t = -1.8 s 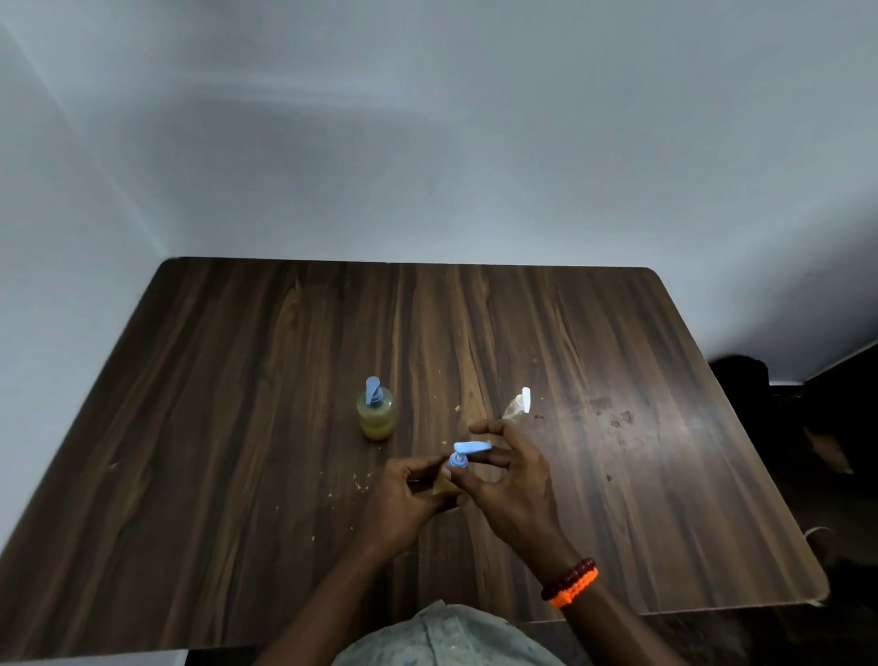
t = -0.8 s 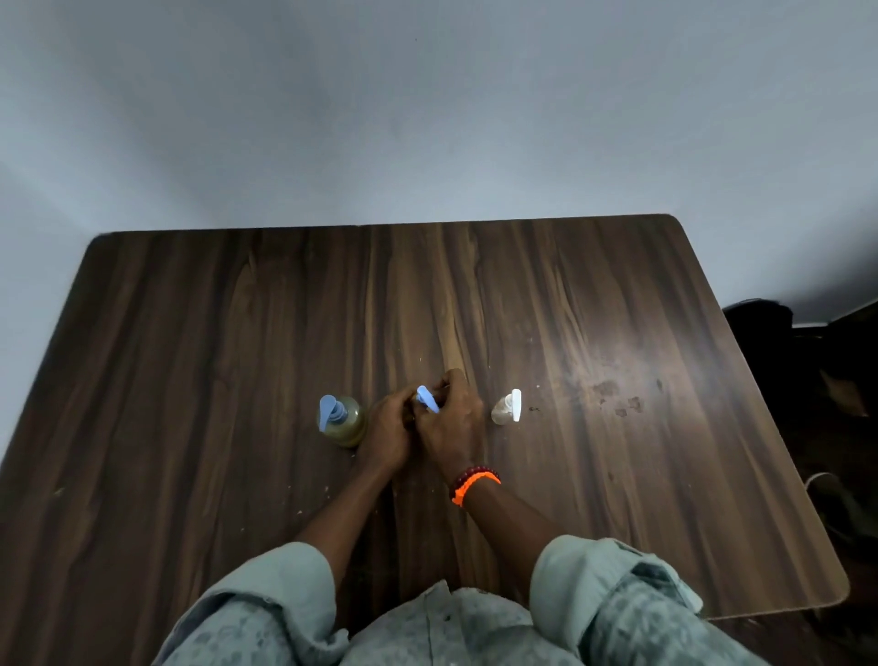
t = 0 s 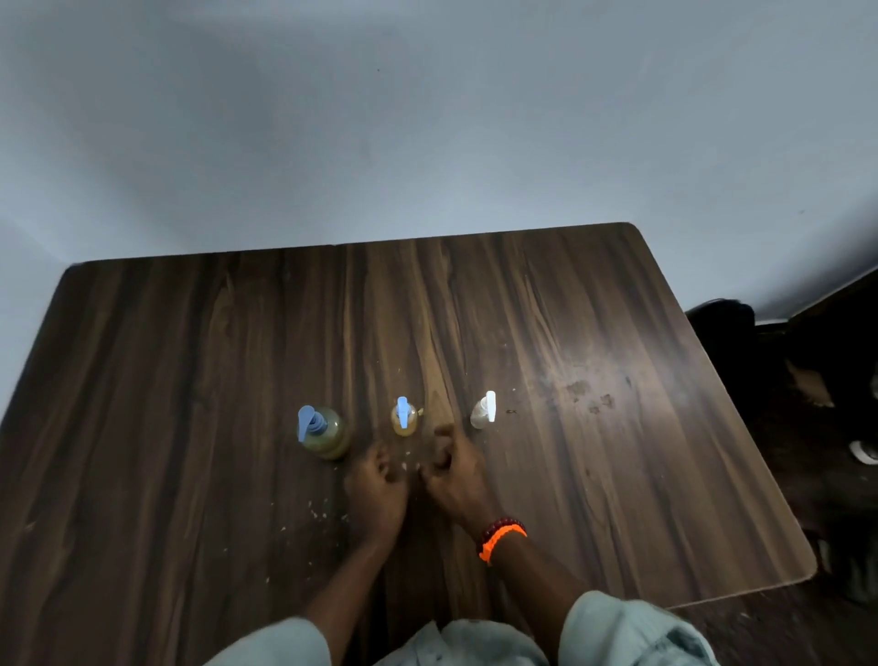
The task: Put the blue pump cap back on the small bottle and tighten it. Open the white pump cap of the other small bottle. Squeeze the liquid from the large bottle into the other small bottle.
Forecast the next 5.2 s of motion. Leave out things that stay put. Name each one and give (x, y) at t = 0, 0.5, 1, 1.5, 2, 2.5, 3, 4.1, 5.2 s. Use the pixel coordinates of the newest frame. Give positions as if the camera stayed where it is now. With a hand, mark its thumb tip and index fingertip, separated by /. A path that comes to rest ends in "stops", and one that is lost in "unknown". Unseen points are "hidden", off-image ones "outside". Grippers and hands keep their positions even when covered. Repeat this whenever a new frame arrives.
large greenish pump bottle: (324, 433) (324, 433) (324, 433) (324, 433) (324, 433) (324, 433) (324, 433) (324, 433) (327, 450)
white pump cap: (490, 406) (491, 405) (483, 413) (403, 492) (421, 479) (418, 484) (349, 483) (321, 568) (321, 568)
small clear bottle: (479, 417) (483, 416) (482, 449) (442, 526) (441, 526) (449, 529) (436, 531) (429, 534) (437, 525)
left hand: (408, 473)/(406, 456) (480, 419)/(468, 391) (477, 433)/(481, 417) (452, 471)/(430, 469) (434, 488)/(419, 472) (438, 491)/(419, 470) (356, 476)/(352, 468) (337, 466)/(286, 406) (360, 466)/(333, 441)
right hand: (427, 467)/(437, 447) (479, 417)/(491, 410) (466, 449)/(466, 454) (418, 532)/(417, 517) (417, 526)/(422, 530) (418, 531)/(426, 530) (414, 547)/(432, 542) (418, 556)/(435, 553) (424, 542)/(436, 538)

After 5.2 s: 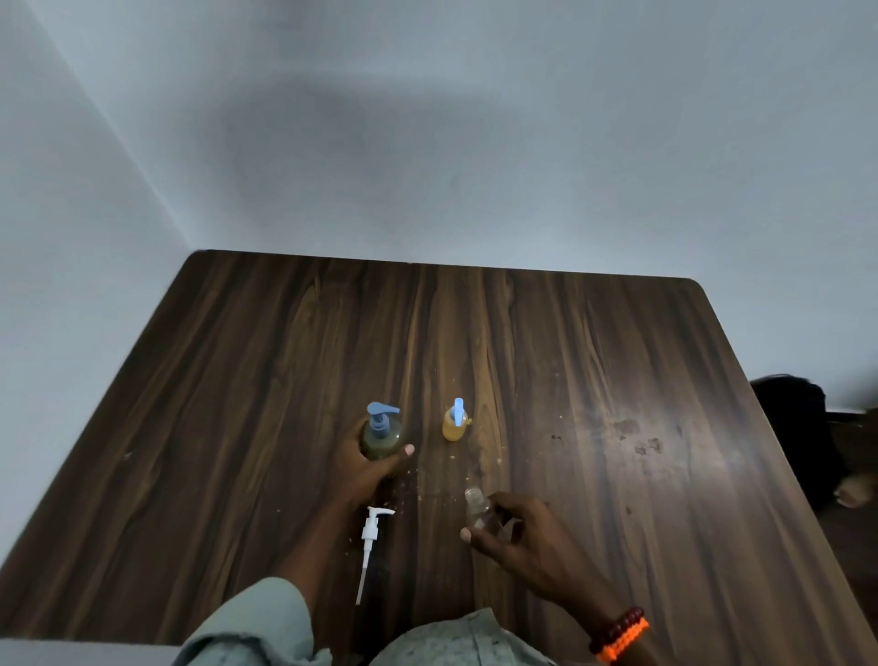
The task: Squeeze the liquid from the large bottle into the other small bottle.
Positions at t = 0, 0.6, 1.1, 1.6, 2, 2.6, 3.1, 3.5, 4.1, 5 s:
large greenish pump bottle: (381, 437) (426, 508) (432, 536) (438, 597) (422, 600) (422, 538) (429, 545) (434, 547) (427, 538) (429, 532)
small clear bottle: (480, 512) (492, 501) (490, 501) (492, 492) (485, 494) (484, 499) (480, 503) (480, 504) (478, 494) (478, 489)
left hand: (411, 454)/(389, 428) (423, 449)/(438, 472) (436, 456)/(432, 409) (427, 499)/(441, 472) (408, 519)/(409, 470) (450, 519)/(452, 451) (457, 519)/(464, 460) (463, 526)/(470, 470) (453, 520)/(454, 445) (455, 515)/(452, 439)
right hand: (466, 526)/(477, 527) (475, 517)/(480, 509) (472, 516)/(476, 512) (475, 505)/(479, 498) (467, 508)/(472, 502) (468, 513)/(470, 501) (463, 519)/(464, 501) (465, 521)/(467, 499) (463, 517)/(468, 491) (462, 509)/(467, 484)

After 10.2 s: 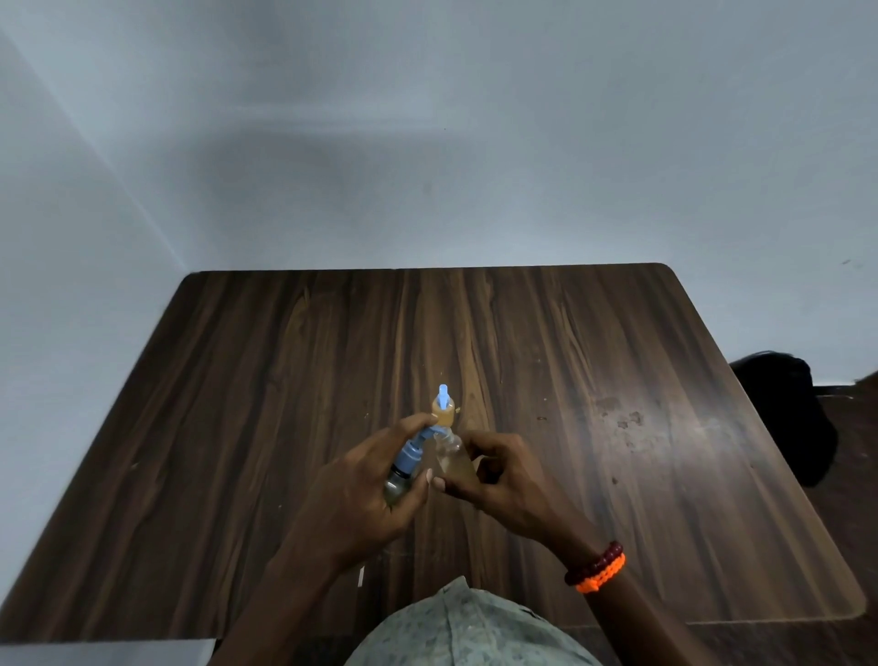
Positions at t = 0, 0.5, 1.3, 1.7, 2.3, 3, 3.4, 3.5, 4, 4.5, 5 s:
large greenish pump bottle: (397, 485) (396, 486) (396, 479) (392, 478) (391, 479) (389, 474) (392, 467) stops
left hand: (430, 477)/(427, 411) (431, 479)/(426, 409) (430, 473)/(426, 407) (426, 471)/(422, 404) (423, 472)/(422, 413) (422, 468)/(421, 405) stops

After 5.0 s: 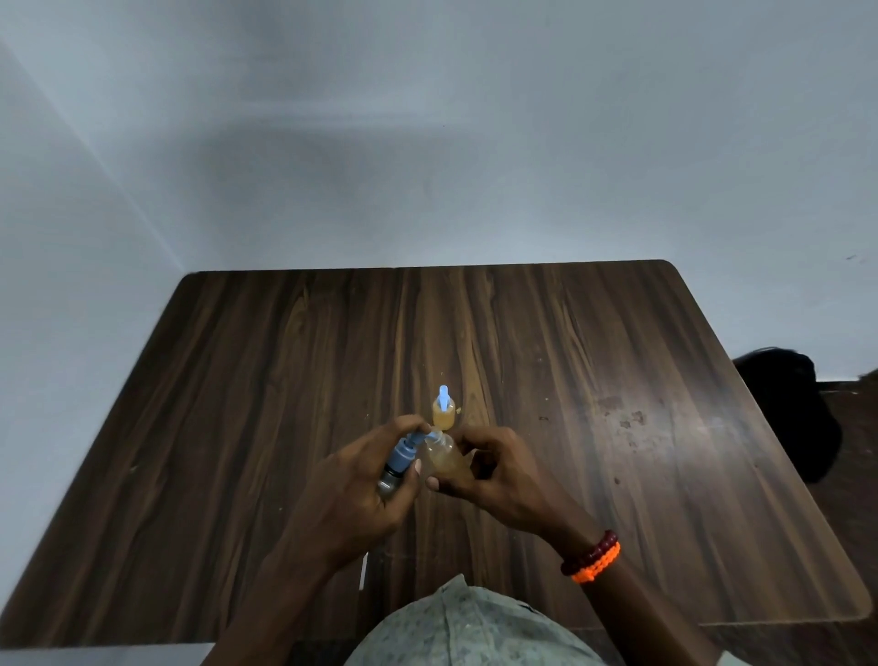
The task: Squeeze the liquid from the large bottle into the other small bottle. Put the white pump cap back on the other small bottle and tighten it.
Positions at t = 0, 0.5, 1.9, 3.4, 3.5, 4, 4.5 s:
large greenish pump bottle: (390, 481) (381, 469) (353, 382) (335, 406) stops
white pump cap: (364, 568) (364, 568) (364, 568) (357, 518) (360, 519) (358, 530) (339, 381)
small clear bottle: (444, 456) (446, 453) (455, 426) (451, 473) (450, 481) (449, 480) (453, 473)
left hand: (422, 467)/(422, 416) (428, 475)/(422, 406) (386, 445)/(385, 404) (388, 500)/(367, 490) (387, 506)/(363, 489) (380, 525)/(362, 489) (416, 402)/(403, 376)
right hand: (433, 475)/(437, 451) (434, 472)/(437, 451) (438, 442)/(444, 417) (435, 489)/(439, 464) (434, 495)/(438, 470) (432, 490)/(432, 463) (438, 486)/(440, 457)

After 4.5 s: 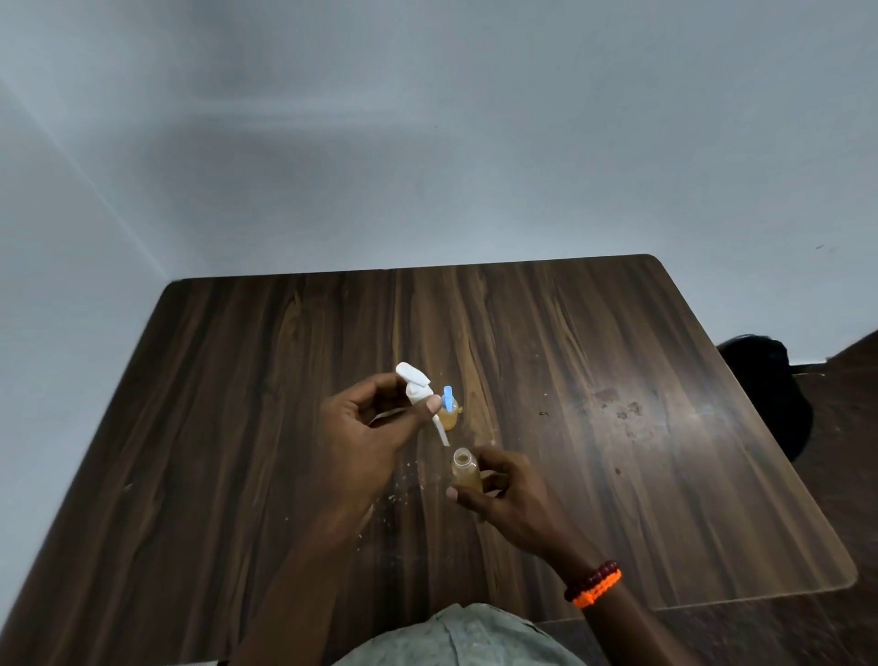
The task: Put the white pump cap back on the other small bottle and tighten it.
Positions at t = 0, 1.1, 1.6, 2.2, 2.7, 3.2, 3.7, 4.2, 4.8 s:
white pump cap: (420, 393) (453, 438) (444, 437) (444, 435) (454, 435) (455, 428) (444, 425) (445, 418) (473, 422)
small clear bottle: (466, 472) (457, 468) (456, 463) (456, 462) (458, 461) (458, 456) (457, 458) (459, 455) (469, 460)
left hand: (435, 405)/(419, 380) (459, 453)/(449, 413) (458, 445)/(444, 403) (452, 440)/(448, 409) (455, 438)/(453, 401) (457, 435)/(446, 406) (466, 435)/(451, 399) (469, 434)/(438, 404) (487, 440)/(460, 409)
right hand: (453, 486)/(452, 458) (446, 473)/(441, 441) (442, 465)/(437, 436) (444, 465)/(437, 440) (445, 461)/(439, 438) (444, 458)/(439, 435) (443, 456)/(437, 434) (447, 448)/(439, 430) (454, 448)/(447, 428)

